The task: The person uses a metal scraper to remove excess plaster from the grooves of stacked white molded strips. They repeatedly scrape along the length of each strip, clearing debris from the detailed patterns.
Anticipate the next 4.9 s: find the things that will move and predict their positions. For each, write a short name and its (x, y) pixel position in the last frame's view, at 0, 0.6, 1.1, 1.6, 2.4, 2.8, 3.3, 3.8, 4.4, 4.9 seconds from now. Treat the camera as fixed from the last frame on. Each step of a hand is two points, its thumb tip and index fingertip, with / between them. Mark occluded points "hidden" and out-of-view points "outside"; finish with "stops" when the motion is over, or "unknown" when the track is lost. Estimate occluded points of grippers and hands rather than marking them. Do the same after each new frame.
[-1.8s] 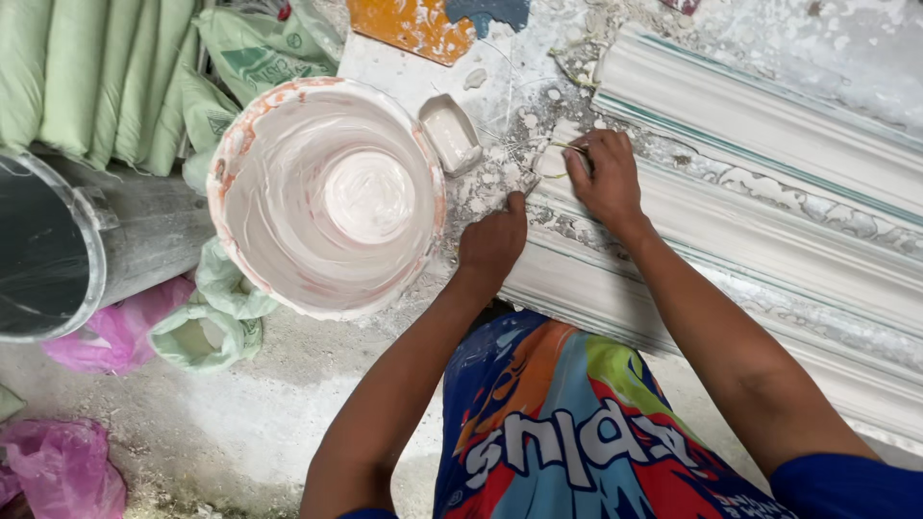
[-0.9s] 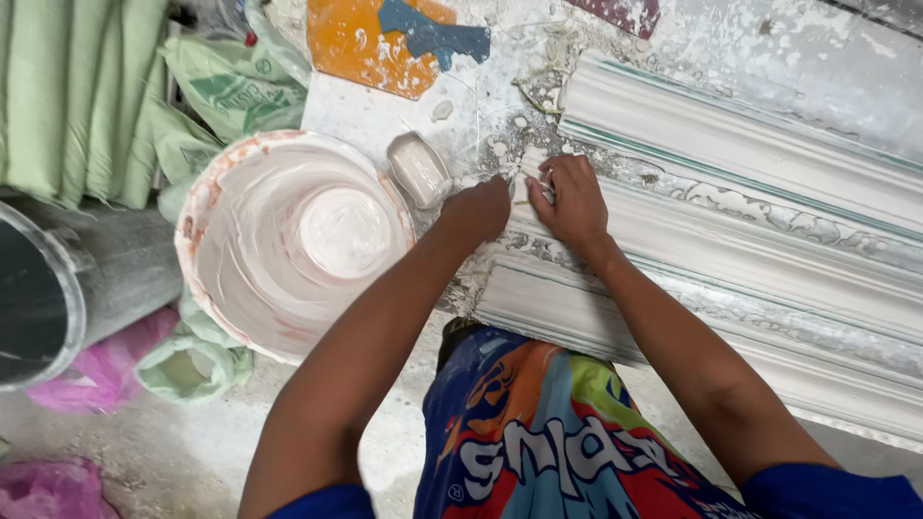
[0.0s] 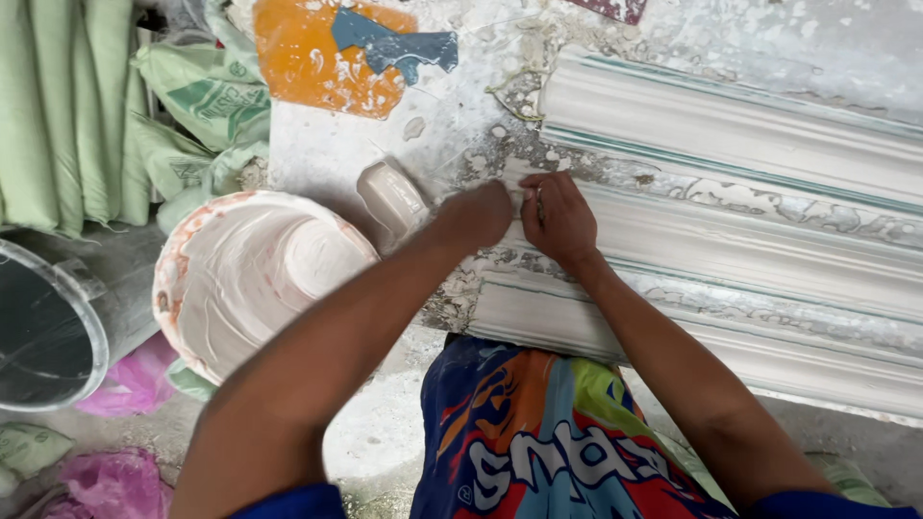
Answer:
metal scraper with purple handle: hidden hidden (479, 235) (483, 257) (482, 235) (480, 225) (474, 215) (665, 244) (675, 216) (636, 210)
left hand: (494, 206)/(493, 209) (507, 206)/(498, 197) (480, 271)/(475, 232) (472, 273)/(470, 251) (487, 240)/(483, 241) (482, 233)/(483, 235) (470, 222)/(467, 226) (665, 272)/(612, 241) (648, 228)/(645, 223) (601, 214)/(598, 202)
right hand: (527, 188)/(535, 208) (527, 189)/(536, 208) (511, 183)/(534, 197) (515, 183)/(531, 190) (514, 185)/(532, 187) (518, 185)/(536, 187) (541, 211)/(546, 202) (681, 281)/(673, 238) (711, 238)/(687, 214) (663, 229)/(638, 202)

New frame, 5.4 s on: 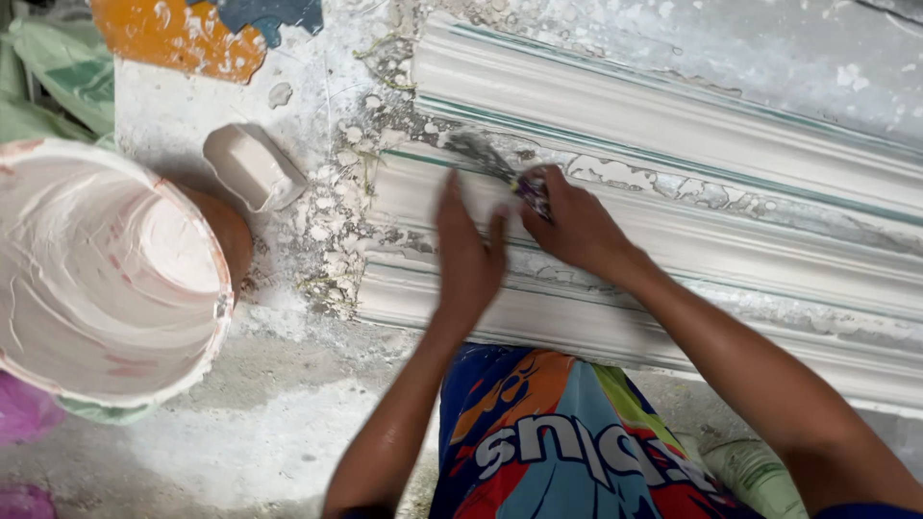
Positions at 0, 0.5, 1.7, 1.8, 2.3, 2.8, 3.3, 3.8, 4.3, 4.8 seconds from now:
metal scraper with purple handle: (508, 174) (512, 197) (692, 231) (754, 242) (895, 266) outside outside outside outside outside
left hand: (502, 210)/(456, 173) (497, 215)/(516, 187) (678, 226)/(695, 214) (745, 230)/(757, 220) (891, 263)/(873, 260) outside outside outside outside outside
right hand: (517, 211)/(529, 178) (696, 282)/(709, 265) (742, 310)/(791, 295) (743, 310)/(796, 296) (871, 359)/outside outside outside outside outside outside

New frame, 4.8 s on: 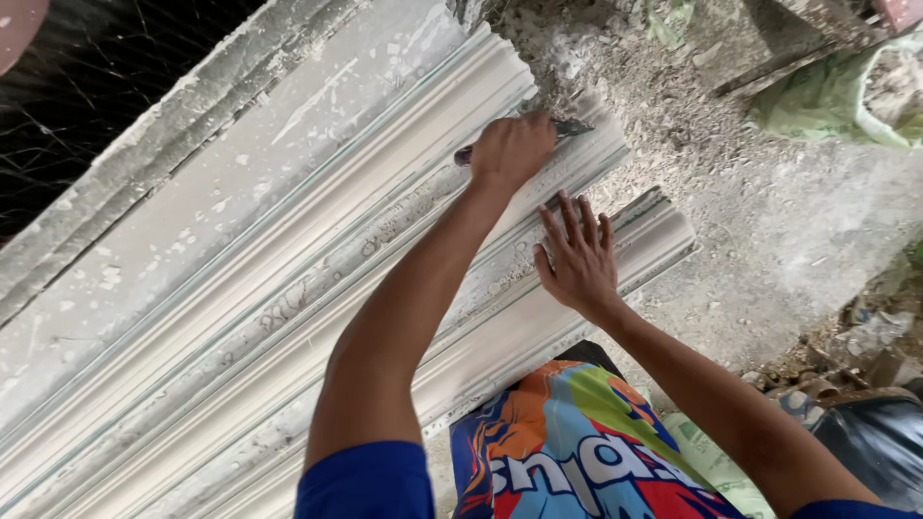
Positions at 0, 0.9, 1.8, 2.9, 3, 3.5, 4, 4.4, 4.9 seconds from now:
metal scraper with purple handle: (545, 136) (513, 155) (389, 327) (441, 285) (457, 278) (462, 269) (464, 271) (494, 246) (501, 230)
left hand: (538, 135)/(535, 139) (513, 188)/(503, 172) (382, 365)/(391, 352) (441, 324)/(445, 312) (459, 319)/(465, 305) (460, 313)/(462, 294) (463, 316)/(464, 298) (491, 291)/(492, 272) (498, 277)/(500, 261)
right hand: (536, 247)/(540, 206) (535, 253)/(538, 209) (565, 238)/(576, 213) (572, 243)/(576, 227) (574, 244)/(577, 229) (573, 244)/(574, 232) (573, 245)/(573, 228) (576, 243)/(579, 225) (626, 228)/(621, 207)

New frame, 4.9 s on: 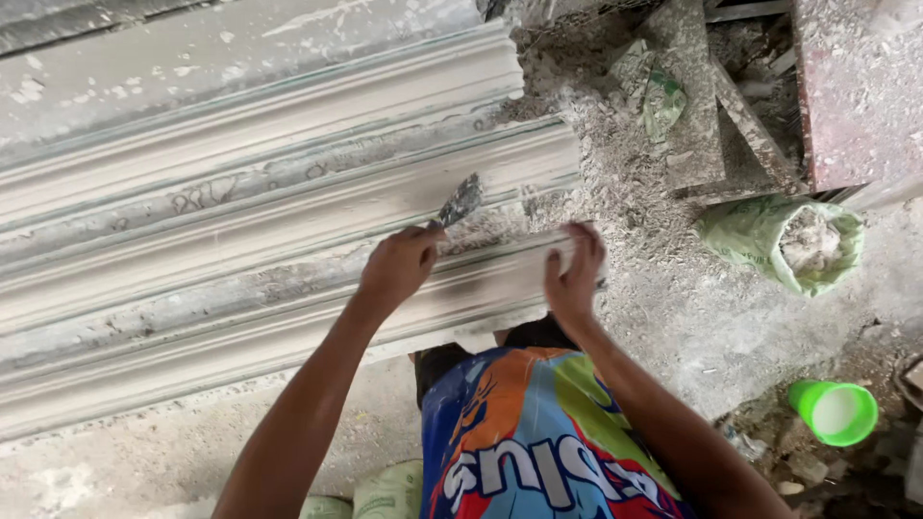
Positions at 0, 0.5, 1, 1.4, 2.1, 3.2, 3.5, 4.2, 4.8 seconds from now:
metal scraper with purple handle: (451, 211) (496, 205) (525, 194) (531, 189) (409, 274) (326, 253) (340, 247) (338, 241) (267, 258)
left hand: (432, 251)/(440, 239) (484, 241)/(490, 228) (510, 228)/(521, 219) (516, 226)/(528, 216) (443, 297)/(400, 282) (381, 251)/(333, 256) (393, 228)/(354, 248) (402, 247)/(339, 255) (323, 267)/(281, 270)
right hand: (558, 251)/(561, 231) (594, 181)/(592, 162) (613, 174)/(600, 162) (629, 170)/(614, 157) (494, 206)/(481, 178) (397, 218)/(369, 201) (400, 218)/(371, 200) (351, 262)/(385, 243) (273, 259)/(303, 246)

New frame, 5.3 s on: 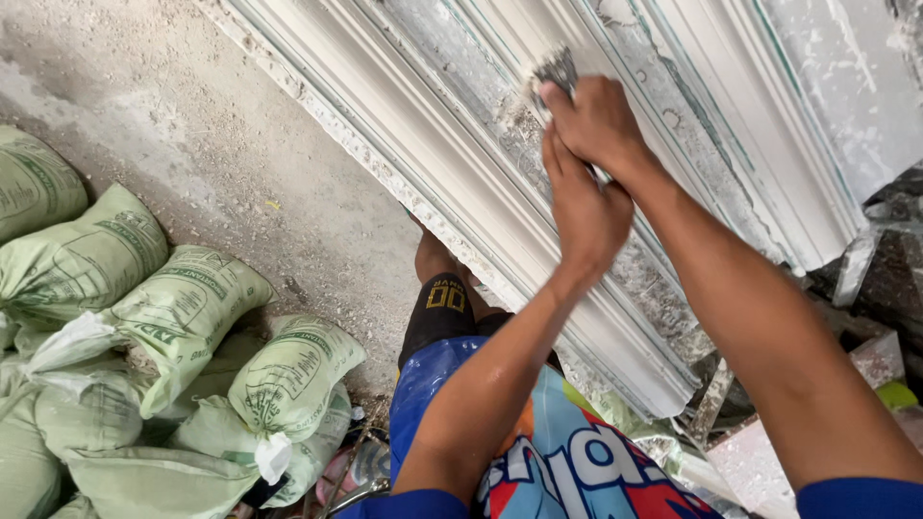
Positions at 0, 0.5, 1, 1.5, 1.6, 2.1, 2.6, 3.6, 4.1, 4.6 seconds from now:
metal scraper with purple handle: (558, 89) (587, 125) (504, 11) outside outside outside outside outside hidden hidden
left hand: (606, 181)/(556, 122) (624, 229)/(579, 155) (542, 117)/(504, 46) outside outside outside outside outside unknown
right hand: (545, 85)/(566, 128) (568, 121)/(595, 161) (497, 9)/(533, 46) outside outside outside outside outside outside unknown

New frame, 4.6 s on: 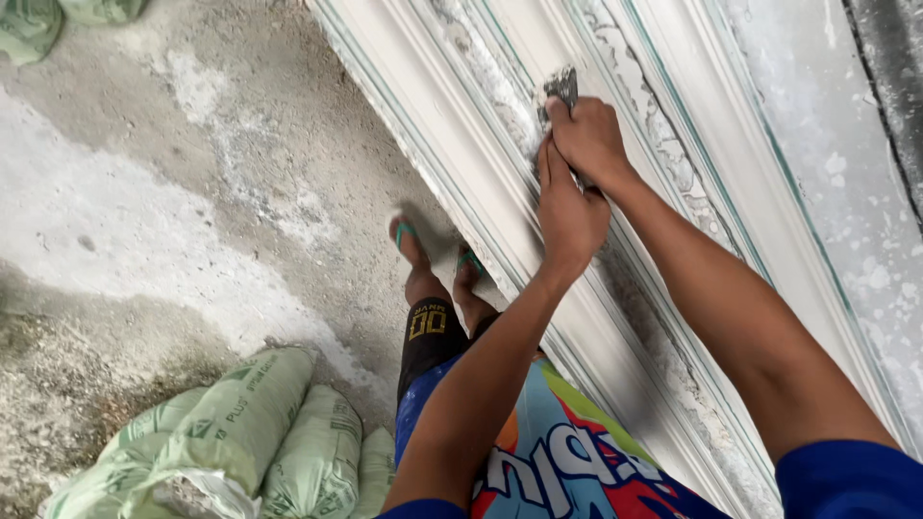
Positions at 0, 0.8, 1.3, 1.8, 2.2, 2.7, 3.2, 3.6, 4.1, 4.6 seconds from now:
metal scraper with purple handle: (562, 101) outside outside (479, 91) (467, 123) (520, 186) (410, 10) (458, 90) (411, 21) (515, 128)
left hand: (587, 182)/(555, 128) (491, 23)/outside outside (414, 64)/(430, 25) (433, 129)/(461, 90) (502, 171)/(503, 163) outside (434, 73)/(443, 70) (388, 8)/outside (492, 114)/(498, 115)
right hand: (550, 98)/(580, 133) outside outside (465, 83)/(471, 81) (461, 149)/(477, 116) (515, 204)/(522, 180) (413, 27)/(414, 14) (454, 101)/(457, 90) (404, 31)/(412, 25) (507, 132)/(514, 113)

